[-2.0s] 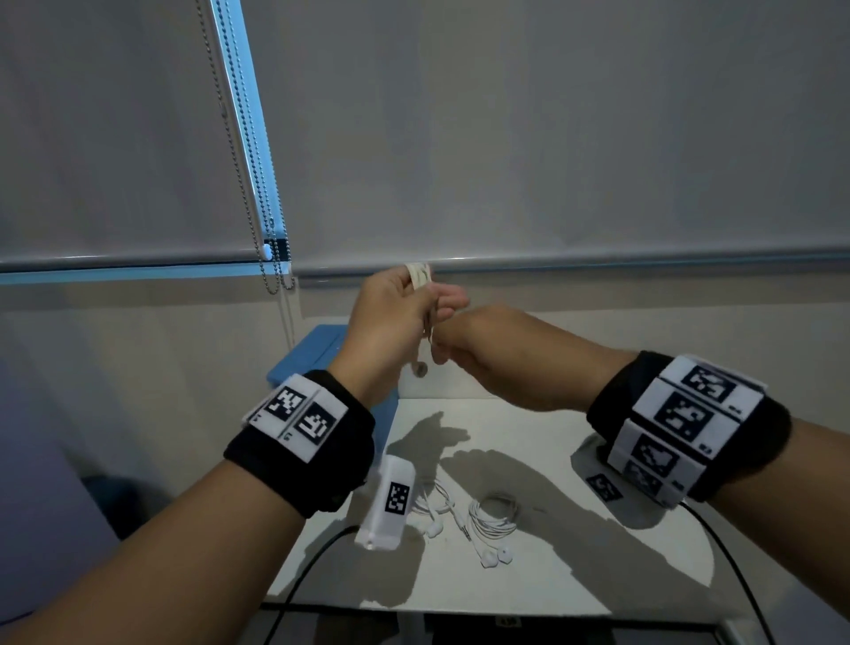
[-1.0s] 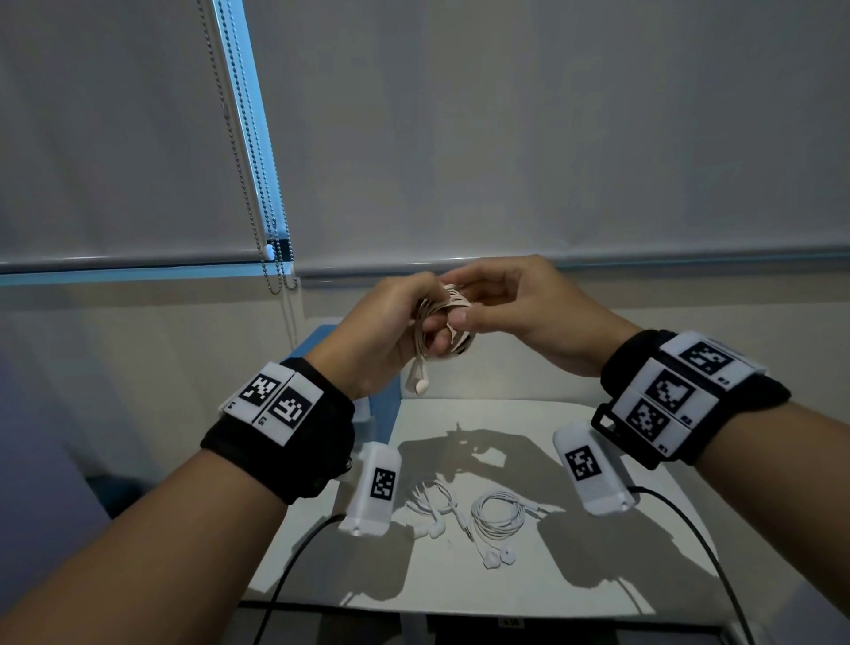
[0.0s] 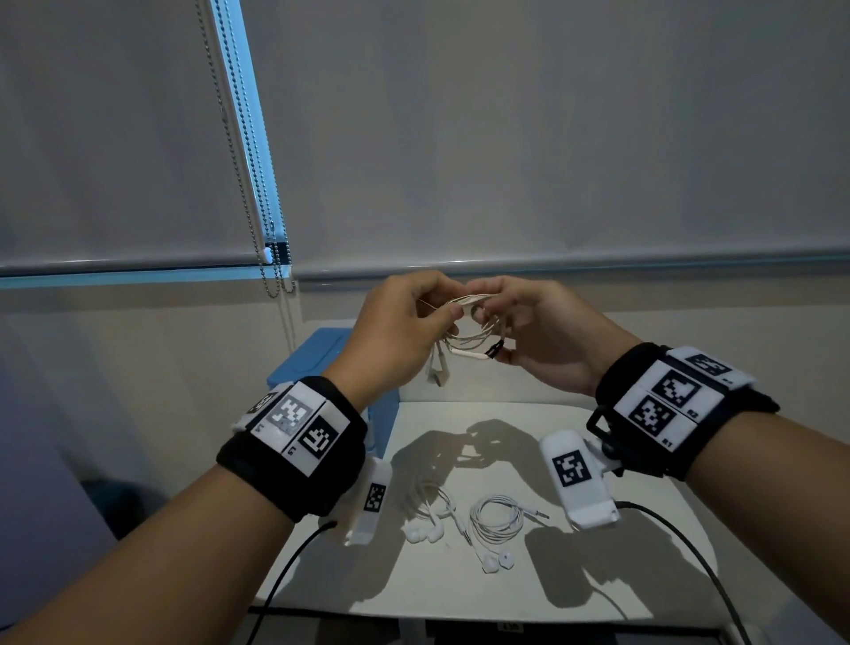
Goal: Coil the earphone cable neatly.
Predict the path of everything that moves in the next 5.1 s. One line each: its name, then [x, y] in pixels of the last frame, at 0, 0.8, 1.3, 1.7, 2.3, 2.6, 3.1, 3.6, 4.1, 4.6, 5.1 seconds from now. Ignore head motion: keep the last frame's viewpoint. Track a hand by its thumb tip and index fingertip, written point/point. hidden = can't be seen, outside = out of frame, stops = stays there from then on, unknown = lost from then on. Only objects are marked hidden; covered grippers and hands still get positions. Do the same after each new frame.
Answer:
beige earphones: [469, 328] [465, 322] [467, 340] [451, 356] [443, 356] [441, 351] [442, 335] [449, 340] stops
left hand: [459, 304]/[469, 295] [461, 298]/[466, 278] [467, 316]/[472, 304] [475, 335]/[476, 322] [463, 335]/[461, 326] [444, 320]/[451, 293] [433, 297]/[452, 272] [436, 305]/[456, 275] [449, 326]/[451, 305] [445, 309]/[451, 285] [444, 315]/[452, 294]
right hand: [481, 312]/[463, 291] [476, 323]/[454, 295] [477, 342]/[459, 304] [474, 359]/[449, 313] [486, 360]/[476, 315] [496, 373]/[460, 339] [459, 355]/[457, 369] [474, 353]/[460, 350] [464, 334]/[458, 342] [464, 340]/[467, 345] [463, 346]/[464, 350]

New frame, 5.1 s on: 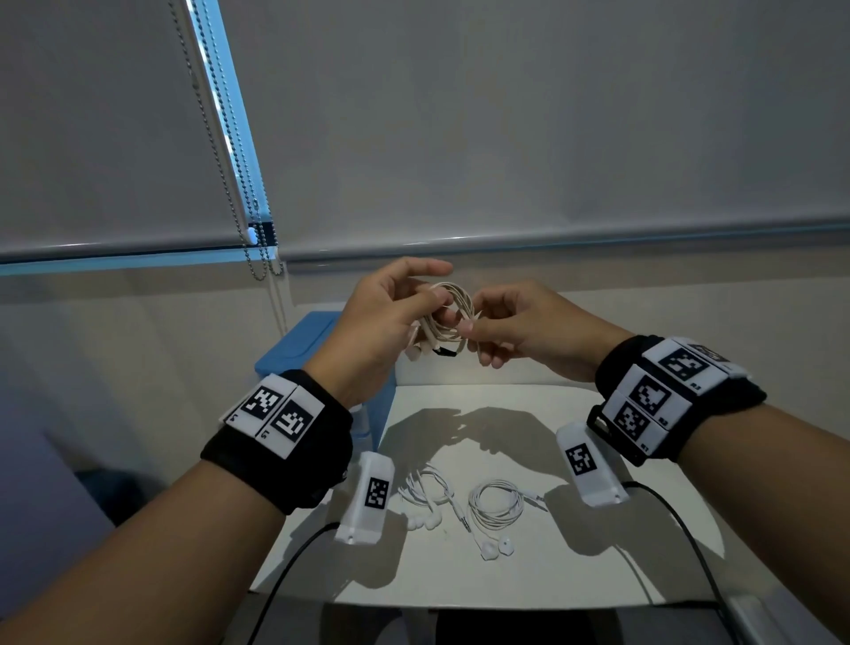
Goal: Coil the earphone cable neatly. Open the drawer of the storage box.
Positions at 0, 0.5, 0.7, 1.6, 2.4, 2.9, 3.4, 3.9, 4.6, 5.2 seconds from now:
beige earphones: [446, 318] [476, 370] [479, 407] [482, 435] stops
clear plastic drawer: hidden [304, 395] [304, 395] [304, 395] [304, 395] [304, 395] [307, 397] [315, 404] [298, 431] [311, 424]
left hand: [438, 294]/[446, 272] [467, 369]/[470, 364] [466, 403]/[465, 398] [465, 432]/[453, 429] [267, 339]/[266, 316] [264, 382]/[257, 368] [285, 382]/[295, 388] [283, 374]/[298, 388] [230, 439]/[240, 430] [228, 430]/[242, 421]
right hand: [459, 327]/[460, 331] [491, 367]/[495, 375] [493, 411]/[496, 417] [491, 434]/[507, 433] [349, 359]/[347, 339] [335, 366]/[326, 352] [335, 362]/[320, 352] [341, 343]/[348, 371] [331, 354]/[336, 377] [337, 357]/[323, 352]

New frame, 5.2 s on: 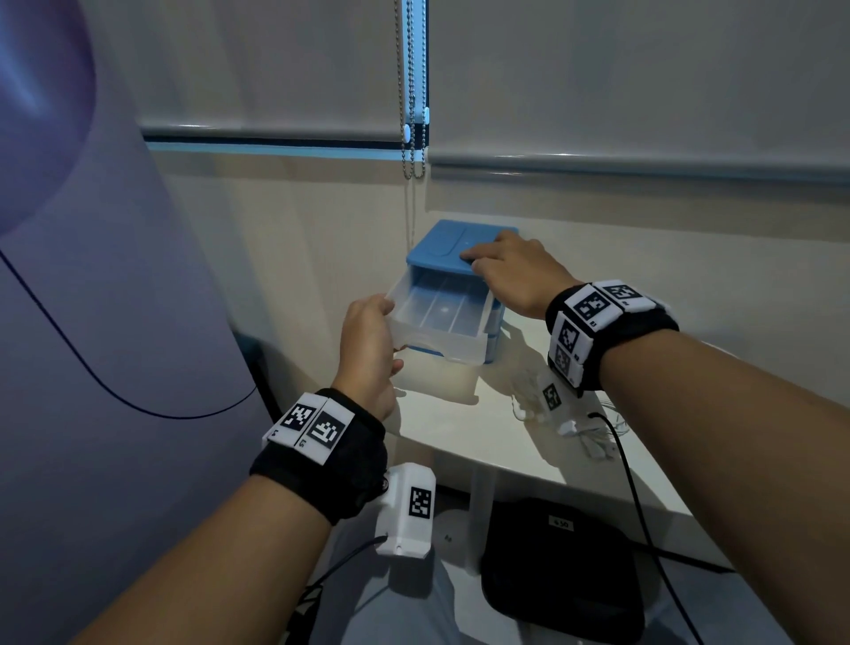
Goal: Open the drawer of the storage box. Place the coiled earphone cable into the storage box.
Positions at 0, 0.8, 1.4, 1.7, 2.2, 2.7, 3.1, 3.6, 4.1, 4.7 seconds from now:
beige earphones: [593, 359] [593, 359] [592, 363] [596, 372] [630, 318] [580, 231] [444, 273] [448, 298] [438, 301] [423, 300]
left hand: [388, 301]/[395, 298] [571, 275]/[588, 283] [587, 343]/[570, 352] [591, 353]/[572, 351] [620, 310]/[611, 321] [562, 217]/[549, 213] [426, 260]/[426, 255] [430, 274]/[428, 273] [429, 291]/[424, 274] [418, 272]/[414, 258]
right hand: [482, 257]/[463, 253] [609, 304]/[597, 305] [597, 355]/[612, 352] [603, 360]/[609, 352] [632, 310]/[638, 297] [601, 220]/[608, 211] [460, 261]/[469, 256] [467, 278]/[462, 283] [460, 270]/[461, 275] [440, 296]/[450, 302]

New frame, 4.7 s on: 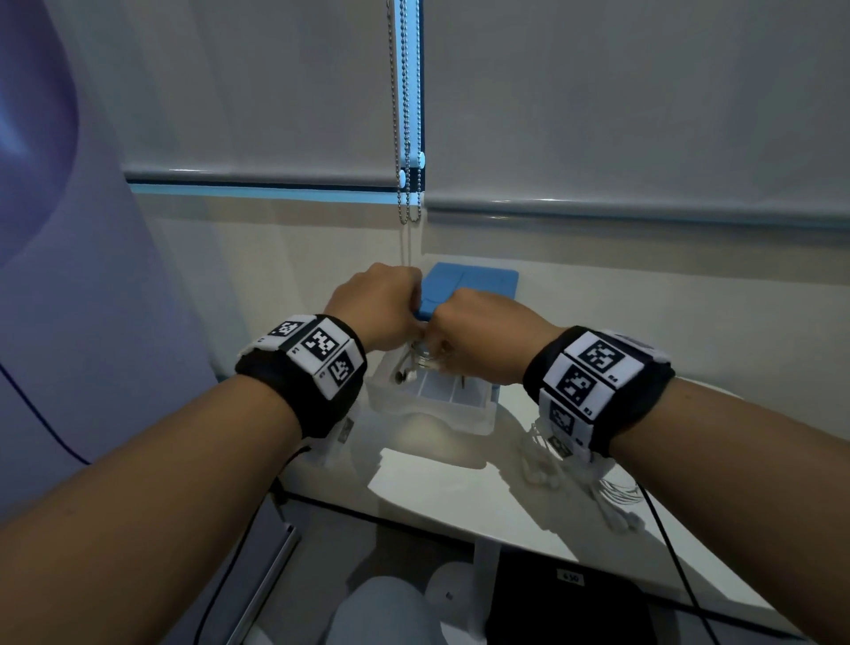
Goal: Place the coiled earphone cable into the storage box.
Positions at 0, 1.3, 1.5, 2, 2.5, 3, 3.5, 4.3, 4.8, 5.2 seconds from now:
beige earphones: [424, 355] [420, 341] [420, 336] [418, 332] [433, 338] [429, 338] [436, 339] stops
white neatly coiled earphones: [619, 495] [619, 495] [619, 495] [619, 495] [619, 495] [619, 495] [619, 495] [622, 492] [656, 421] [593, 296]
left hand: [416, 322]/[413, 307] [431, 360]/[417, 310] [417, 368]/[419, 303] [416, 357]/[419, 300] [406, 362]/[417, 290] [402, 368]/[412, 310] [460, 288]/[457, 247] [613, 474]/[599, 458] [642, 411]/[642, 390] [572, 291]/[566, 282]
right hand: [441, 350]/[453, 356] [421, 347]/[445, 343] [433, 331]/[441, 338] [440, 318]/[438, 326] [453, 310]/[448, 294] [443, 343]/[428, 294] [499, 317]/[493, 291] [642, 474]/[644, 471] [659, 401]/[668, 397] [608, 281]/[623, 273]

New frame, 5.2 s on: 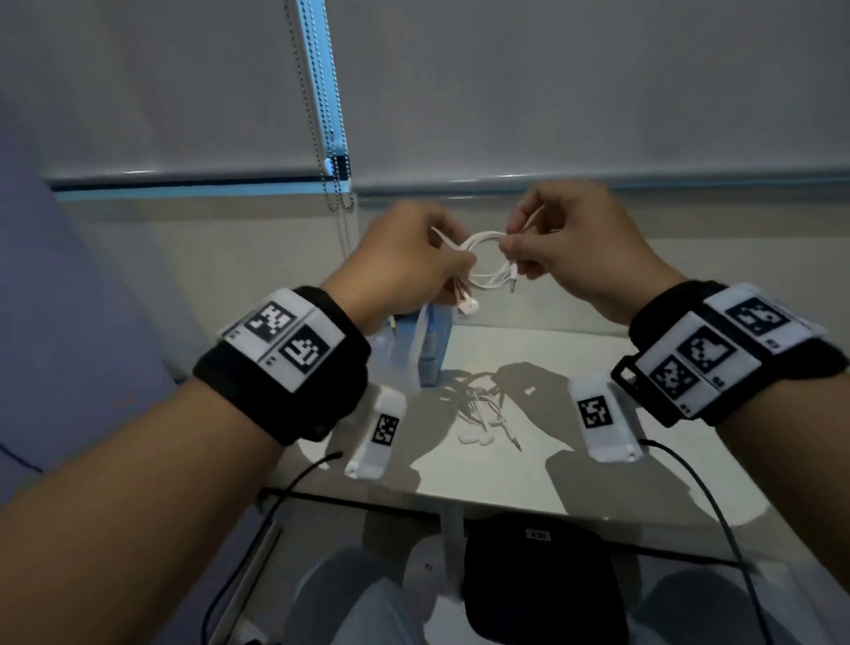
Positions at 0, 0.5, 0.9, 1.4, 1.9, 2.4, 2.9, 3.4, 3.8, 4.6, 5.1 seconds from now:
white neatly coiled earphones: [487, 262] [383, 322] [390, 327] [396, 325] [393, 328] [394, 322] [394, 322] [394, 322] [394, 322] [394, 322] hidden
white loosely coiled earphones: [481, 411] [481, 411] [481, 411] [481, 411] [481, 411] [481, 411] [481, 411] [496, 430] [511, 398] [423, 264] [371, 330]
left hand: [469, 259]/[465, 251] [364, 317]/[366, 300] [372, 315]/[369, 310] [388, 322]/[382, 308] [381, 322]/[378, 313] [409, 255]/[409, 267] [505, 392]/[488, 400] [478, 416]/[483, 404] [511, 385]/[506, 390] [408, 262]/[412, 244] [353, 328]/[354, 312]
right hand: [503, 247]/[513, 239] [405, 300]/[406, 300] [410, 289]/[401, 301] [418, 305]/[411, 315] [416, 314]/[424, 327] [477, 285]/[476, 300] [527, 400]/[525, 410] [505, 414]/[497, 401] [524, 398]/[522, 400] [437, 259]/[449, 239] [373, 322]/[376, 313]

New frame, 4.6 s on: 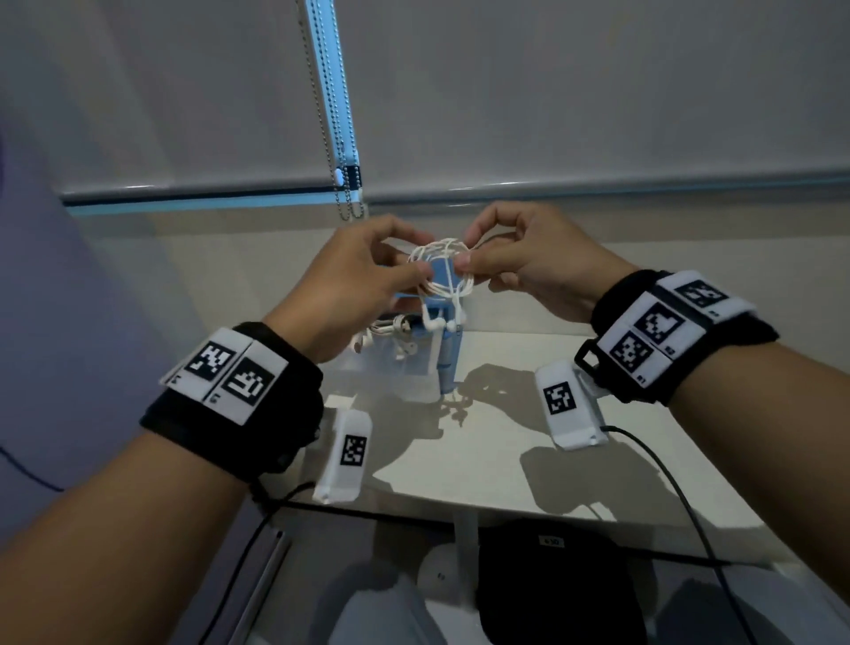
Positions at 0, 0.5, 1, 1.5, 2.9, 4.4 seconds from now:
white loosely coiled earphones: [441, 271] [388, 339] [388, 354] [383, 356] [399, 316] hidden
clear plastic drawer: [389, 360] [389, 360] [389, 360] [389, 360] [400, 332] [434, 322]
left hand: [430, 270]/[433, 251] [372, 336]/[372, 321] [381, 330]/[374, 330] [375, 344]/[372, 340] [370, 322]/[377, 284] [411, 268]/[393, 281]
right hand: [458, 266]/[470, 246] [391, 330]/[395, 321] [379, 332]/[378, 333] [384, 340]/[379, 344] [416, 329]/[414, 279] [455, 297]/[434, 279]

